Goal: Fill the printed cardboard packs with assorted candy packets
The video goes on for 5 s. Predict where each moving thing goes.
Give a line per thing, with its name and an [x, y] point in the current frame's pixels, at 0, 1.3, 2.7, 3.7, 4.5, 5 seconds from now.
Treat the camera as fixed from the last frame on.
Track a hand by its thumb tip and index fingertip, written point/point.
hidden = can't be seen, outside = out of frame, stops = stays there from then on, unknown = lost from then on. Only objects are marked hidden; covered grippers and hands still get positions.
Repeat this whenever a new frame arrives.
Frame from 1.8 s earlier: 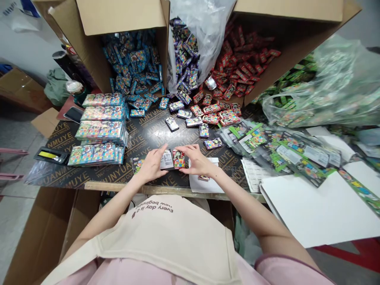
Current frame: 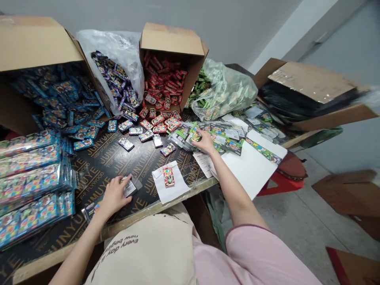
green and black printed pack: [110, 199] [106, 203] [121, 183] [131, 191] [136, 191] [135, 191]
green candy packet: [195, 136] [129, 180] hidden hidden hidden hidden
left hand: [130, 192]/[131, 175] [124, 179]/[123, 178] [118, 177]/[115, 168] [124, 172]/[122, 173] [127, 176]/[135, 172] [127, 175]/[134, 172]
right hand: [190, 139]/[194, 129] [133, 191]/[135, 172] [131, 162]/[140, 144] [135, 166]/[135, 165] [155, 163]/[154, 161] [159, 168]/[158, 171]

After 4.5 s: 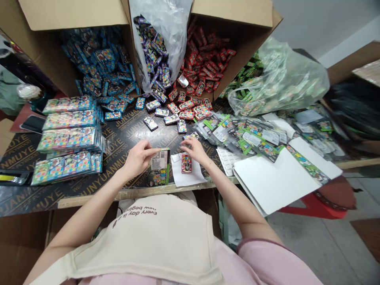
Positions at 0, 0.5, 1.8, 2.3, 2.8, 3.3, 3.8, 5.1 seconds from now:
green and black printed pack: [160, 168] [159, 168] [144, 164] [132, 164] [152, 167] [150, 171] [147, 173] [64, 165]
left hand: [154, 152]/[161, 151] [154, 151]/[161, 150] [141, 153]/[140, 145] [150, 174]/[153, 166] [149, 153]/[149, 149] [151, 160]/[154, 159] [146, 161]/[145, 163] [82, 173]/[78, 161]
right hand: [179, 147]/[178, 146] [181, 154]/[179, 157] [180, 147]/[179, 146] [185, 152]/[182, 153] [159, 146]/[161, 138] [162, 162]/[157, 160] [146, 157]/[153, 156] [155, 151]/[155, 150]

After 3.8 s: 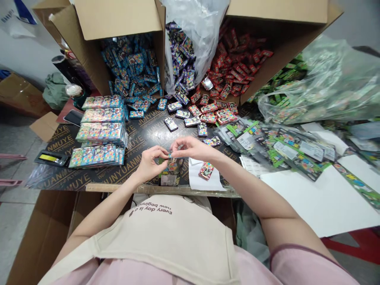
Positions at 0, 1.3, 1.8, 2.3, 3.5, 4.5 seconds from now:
green and black printed pack: [171, 170] [97, 154] stops
green and black printed pack: hidden hidden [241, 139] [241, 139] [192, 147] [168, 165]
left hand: [169, 159]/[168, 161] [109, 163]/[107, 152] unknown
right hand: [171, 155]/[176, 155] [177, 151]/[176, 150] [227, 145]/[233, 134] [233, 145]/[238, 139] [204, 164]/[193, 157] [174, 162]/[171, 147]

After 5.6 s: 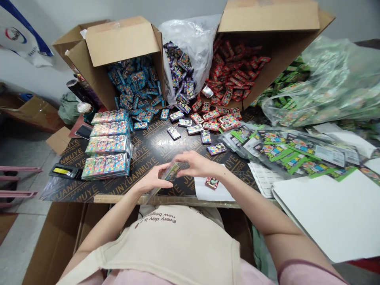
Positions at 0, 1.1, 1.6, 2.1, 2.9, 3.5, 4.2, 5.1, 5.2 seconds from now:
green and black printed pack: [164, 178] [171, 165] [175, 174] [175, 177] [178, 181] [181, 180] [159, 169] [150, 172] [150, 172]
left hand: [173, 185]/[179, 167] [169, 161]/[167, 162] [169, 156]/[174, 157] [174, 165]/[173, 159] [175, 174]/[177, 172] [174, 174]/[177, 174] [145, 168]/[141, 161] [156, 160]/[153, 155] [160, 160]/[161, 164]
right hand: [174, 176]/[173, 169] [176, 180]/[177, 174] [184, 149]/[180, 153] [183, 157]/[183, 156] [185, 173]/[183, 169] [188, 173]/[184, 170] [168, 164]/[165, 160] [154, 146]/[160, 154] [158, 153]/[160, 154]

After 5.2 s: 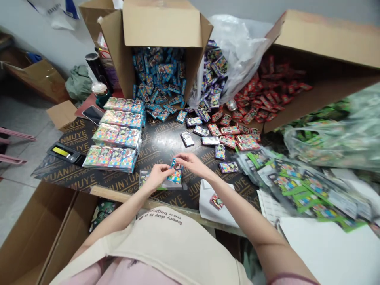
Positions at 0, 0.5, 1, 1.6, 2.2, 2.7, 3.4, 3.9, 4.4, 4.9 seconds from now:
green and black printed pack: [161, 180] [162, 181] [163, 179] [164, 180] [166, 180] [167, 177] [169, 175] [165, 180] stops
blue candy packet: [175, 170] [192, 176] [192, 186] [191, 185] [195, 184] [194, 181] hidden hidden hidden hidden
purple candy packet: [187, 139] [187, 139] [187, 139] [187, 139] [187, 139] [187, 139] [187, 139] [174, 167] [195, 174] [186, 185]
left hand: [175, 169]/[173, 171] [176, 191]/[176, 168] [171, 189]/[179, 164] [170, 192]/[180, 166] [173, 192]/[177, 165] [175, 189]/[175, 158] [175, 186]/[176, 157] [178, 162]/[176, 164] [181, 190]/[180, 166] [173, 190]/[183, 165]
right hand: [175, 161]/[174, 160] [188, 185]/[193, 167] [192, 197]/[190, 175] [192, 197]/[189, 175] [194, 196]/[194, 174] [192, 191]/[195, 171] [191, 158]/[194, 147] [185, 171]/[182, 161] [194, 188]/[198, 168] [190, 199]/[189, 175]

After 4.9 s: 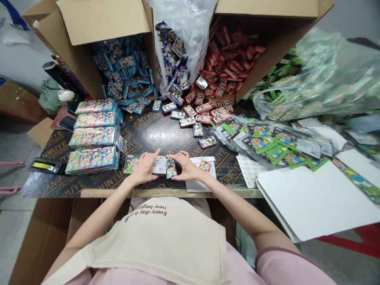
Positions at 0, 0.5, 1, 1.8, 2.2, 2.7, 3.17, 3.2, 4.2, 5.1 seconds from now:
green and black printed pack: [146, 165] [147, 163] [147, 164] [144, 165] [147, 162] [153, 160] [150, 164] [150, 163] [147, 166] [153, 163]
purple candy packet: [171, 167] [168, 160] hidden hidden hidden hidden hidden hidden hidden hidden
red candy packet: hidden hidden [219, 113] [172, 156] [170, 160] [172, 157] [170, 163] [170, 163] [167, 164] [169, 158]
red candy packet: hidden hidden hidden hidden hidden [228, 118] [224, 114] [223, 115] [202, 126] [202, 126]
left hand: [157, 174]/[159, 148] [160, 171]/[155, 145] [160, 169]/[158, 148] [165, 161]/[164, 155] [157, 172]/[155, 145] [161, 168]/[156, 143] [163, 169]/[170, 158] [163, 169]/[170, 158] [160, 169]/[166, 159] [165, 169]/[160, 148]
right hand: [172, 177]/[167, 156] [168, 171]/[171, 150] [208, 119]/[206, 112] [174, 165]/[171, 146] [171, 168]/[169, 151] [182, 152]/[185, 137] [217, 123]/[230, 109] [216, 123]/[228, 109] [247, 90]/[253, 85] [170, 154]/[164, 158]

